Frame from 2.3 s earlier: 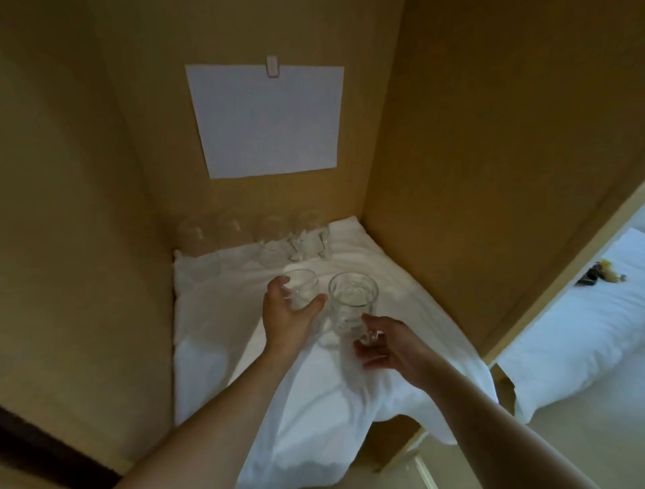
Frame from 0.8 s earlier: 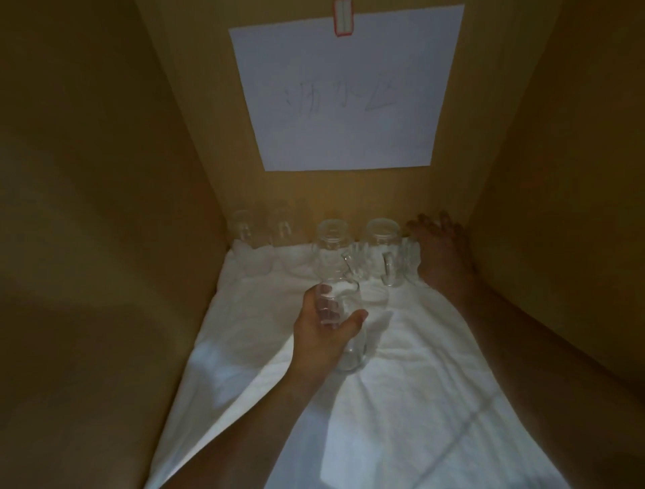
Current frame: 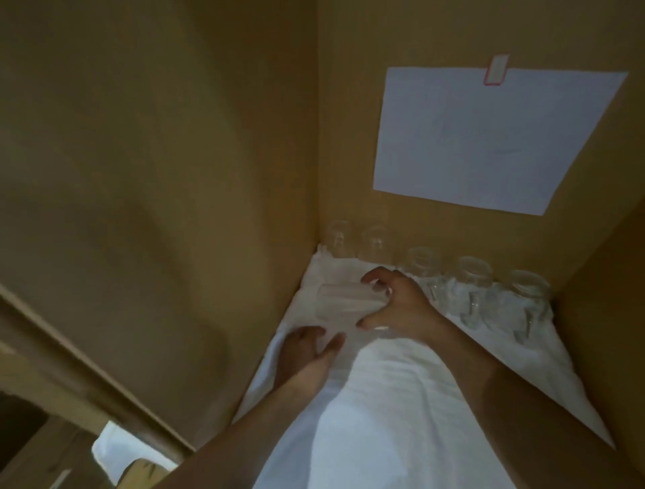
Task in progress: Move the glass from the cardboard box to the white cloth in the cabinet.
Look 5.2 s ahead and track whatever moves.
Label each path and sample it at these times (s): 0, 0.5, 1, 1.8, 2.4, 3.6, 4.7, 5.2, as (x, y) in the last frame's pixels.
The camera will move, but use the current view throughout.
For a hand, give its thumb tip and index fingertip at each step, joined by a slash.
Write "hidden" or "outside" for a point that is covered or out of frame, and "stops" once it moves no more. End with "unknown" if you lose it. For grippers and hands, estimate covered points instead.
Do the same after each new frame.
tall clear tumbler: (351, 305) (337, 270) (336, 277) stops
tall clear tumbler: hidden hidden hidden hidden hidden (152, 372) (152, 372) (133, 366)
tall clear tumbler: hidden hidden hidden hidden hidden (215, 391) (215, 391) (196, 389)
left hand: (348, 331)/(327, 334) (345, 385)/(329, 338) (344, 380)/(329, 336) outside/(312, 433) outside (17, 468)/(31, 436) (151, 377)/(152, 354) (125, 381)/(130, 354)
right hand: (357, 330)/(361, 286) (327, 292)/(324, 244) (347, 334)/(369, 291) outside/(376, 479) outside outside/(102, 460) (197, 402)/(216, 374) (163, 393)/(196, 372)

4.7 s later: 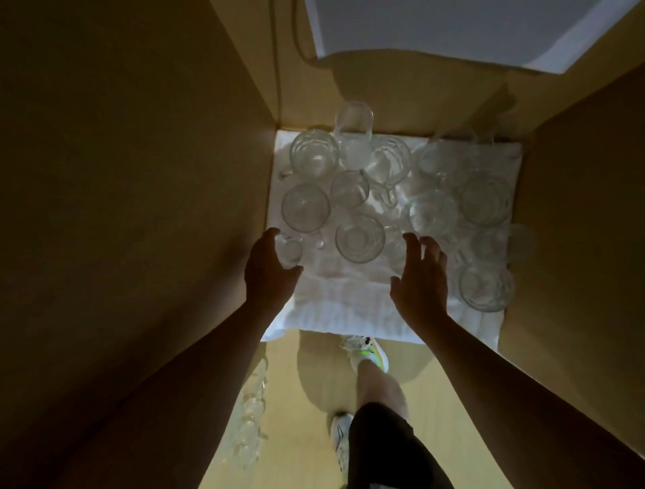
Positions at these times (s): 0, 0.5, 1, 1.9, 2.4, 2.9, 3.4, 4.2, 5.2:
tall clear tumbler: (285, 250) (289, 277) outside hidden hidden hidden hidden hidden hidden
tall clear tumbler: (402, 252) (419, 283) outside hidden hidden hidden hidden hidden hidden
left hand: (304, 267)/(277, 231) (312, 318)/(280, 270) unknown
right hand: (396, 282)/(407, 237) (389, 318)/(425, 270) unknown

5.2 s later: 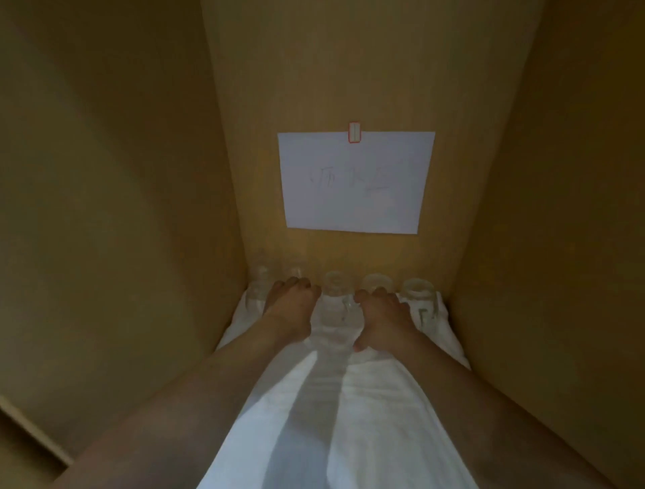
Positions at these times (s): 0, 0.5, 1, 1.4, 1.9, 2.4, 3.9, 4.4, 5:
tall clear tumbler: (373, 315) (337, 301) (331, 301) (334, 310) stops
left hand: (296, 314)/(314, 291) (298, 306)/(313, 282) (290, 312)/(307, 269) (305, 320)/(288, 279) (285, 443)/(261, 388) outside outside outside/(48, 455) (105, 462)/(119, 428)
right hand: (353, 350)/(357, 299) (332, 321)/(324, 291) (320, 332)/(313, 283) (313, 348)/(325, 289) (299, 464)/(310, 390) outside outside outside/(102, 485) outside/(179, 477)

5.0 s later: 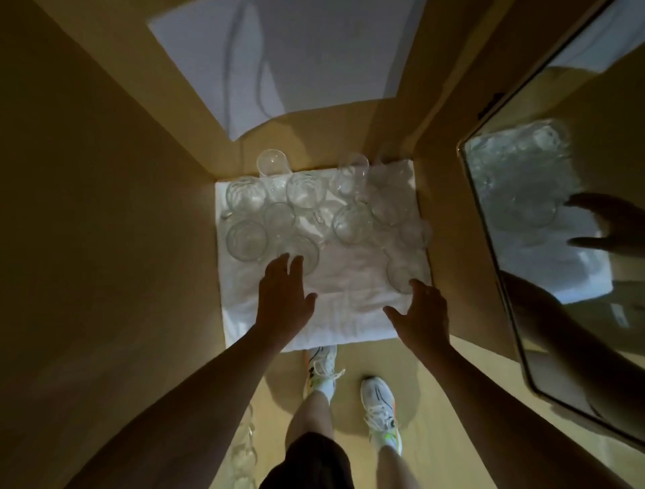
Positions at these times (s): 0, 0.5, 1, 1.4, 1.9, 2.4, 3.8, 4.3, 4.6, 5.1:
glass mug with handle: (299, 255) (299, 255) (299, 255) (299, 259) (308, 310) (359, 474) outside outside outside outside
glass mug with handle: (407, 274) (407, 274) (409, 276) (404, 289) (400, 326) outside hidden outside outside outside
left hand: (315, 295)/(296, 257) (311, 284)/(300, 261) (322, 272)/(272, 263) (320, 272)/(274, 249) (331, 336)/(286, 295) outside/(328, 468) outside outside outside outside
right hand: (384, 307)/(413, 283) (380, 287)/(436, 264) (384, 289)/(433, 264) (379, 307)/(426, 281) (375, 352)/(426, 315) outside unknown

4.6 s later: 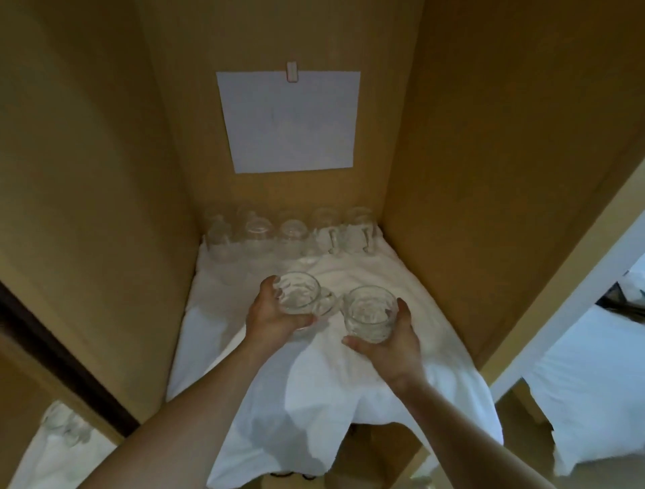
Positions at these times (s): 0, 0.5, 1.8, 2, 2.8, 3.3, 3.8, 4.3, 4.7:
glass mug with handle: (298, 298) (298, 296) (297, 290) (301, 287) (379, 273) (382, 256) (375, 253) (366, 251) (366, 248)
glass mug with handle: (369, 315) (372, 286) (327, 248) (330, 260) stops
left hand: (317, 318)/(282, 280) (318, 314)/(287, 278) (307, 299)/(296, 263) (313, 287)/(296, 261) (359, 238)/(352, 277) (361, 224)/(369, 210) (364, 219)/(372, 209) (369, 218)/(365, 208) (348, 219)/(346, 208)
right hand: (341, 339)/(396, 298) (359, 313)/(395, 277) (306, 251)/(327, 226) (333, 233)/(345, 231) (373, 283)/(394, 251) (371, 262)/(391, 244) (362, 253)/(384, 236) (347, 241)/(370, 231) (355, 252)/(380, 229)

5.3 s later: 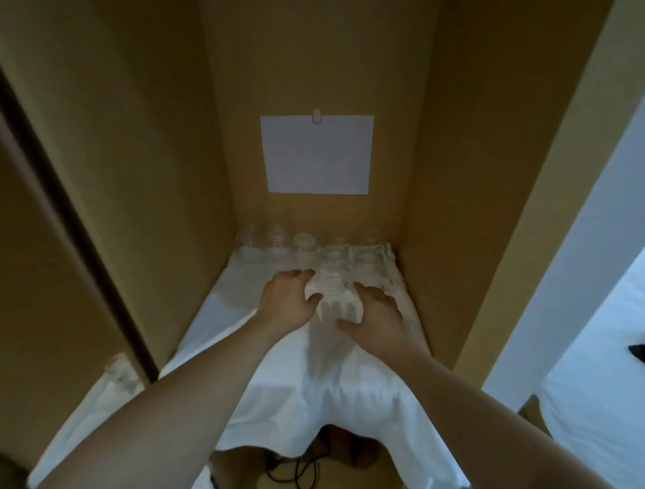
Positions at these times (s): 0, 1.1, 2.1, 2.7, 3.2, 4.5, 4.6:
glass mug with handle: hidden hidden (185, 367) (185, 367) (185, 367) (154, 369) (142, 363)
tall clear tumbler: hidden hidden (221, 387) (221, 387) (221, 387) (199, 397) (192, 392)
left hand: (321, 292)/(311, 268) outside outside (56, 371)/(59, 357) (127, 362)/(133, 347) (148, 386)/(154, 361) (138, 382)/(142, 355)
right hand: (329, 316)/(354, 283) outside/(22, 441) outside/(51, 383) (75, 386)/(117, 367) (137, 384)/(171, 379) (170, 389)/(202, 382) (159, 386)/(193, 377)

